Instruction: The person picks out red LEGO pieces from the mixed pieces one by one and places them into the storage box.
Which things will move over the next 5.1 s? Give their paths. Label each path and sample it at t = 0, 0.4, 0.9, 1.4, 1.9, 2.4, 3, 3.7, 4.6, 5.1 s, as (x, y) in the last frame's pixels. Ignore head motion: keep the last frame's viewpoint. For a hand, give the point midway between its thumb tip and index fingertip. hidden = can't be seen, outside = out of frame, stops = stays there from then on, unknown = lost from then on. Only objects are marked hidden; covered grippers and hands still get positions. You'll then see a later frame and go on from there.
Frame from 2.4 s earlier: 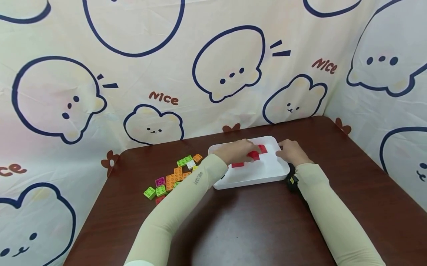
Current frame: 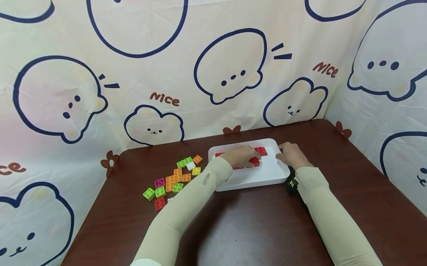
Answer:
left hand: (253, 165) (253, 164) (251, 163) (247, 160) (237, 160) (226, 164) (211, 167) (195, 172) (176, 181) (168, 189)

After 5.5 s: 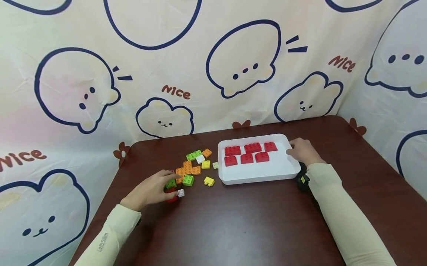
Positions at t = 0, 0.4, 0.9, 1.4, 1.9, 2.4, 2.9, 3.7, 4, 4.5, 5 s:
red LEGO brick: (171, 196) (171, 196) (171, 194) (171, 195) (169, 197) (168, 197) (168, 198) (167, 199) (169, 195) (174, 189) (180, 179)
left hand: (175, 187) (174, 192) (172, 197) (170, 199) (169, 200) (169, 200) (169, 202) (168, 202) (169, 198) (175, 191) (180, 183)

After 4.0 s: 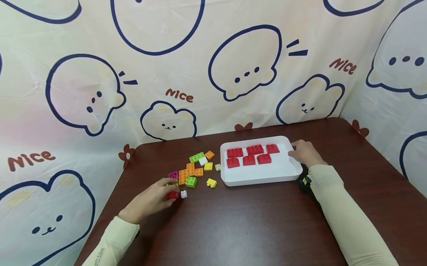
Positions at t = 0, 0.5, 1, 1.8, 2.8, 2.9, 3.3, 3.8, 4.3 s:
red LEGO brick: (172, 195) (177, 189) (183, 180) (194, 170) (214, 167) (216, 167) (225, 163) (232, 166) (236, 171)
left hand: (173, 198) (178, 192) (183, 184) (193, 175) (214, 171) (216, 171) (224, 168) (233, 171) (236, 176)

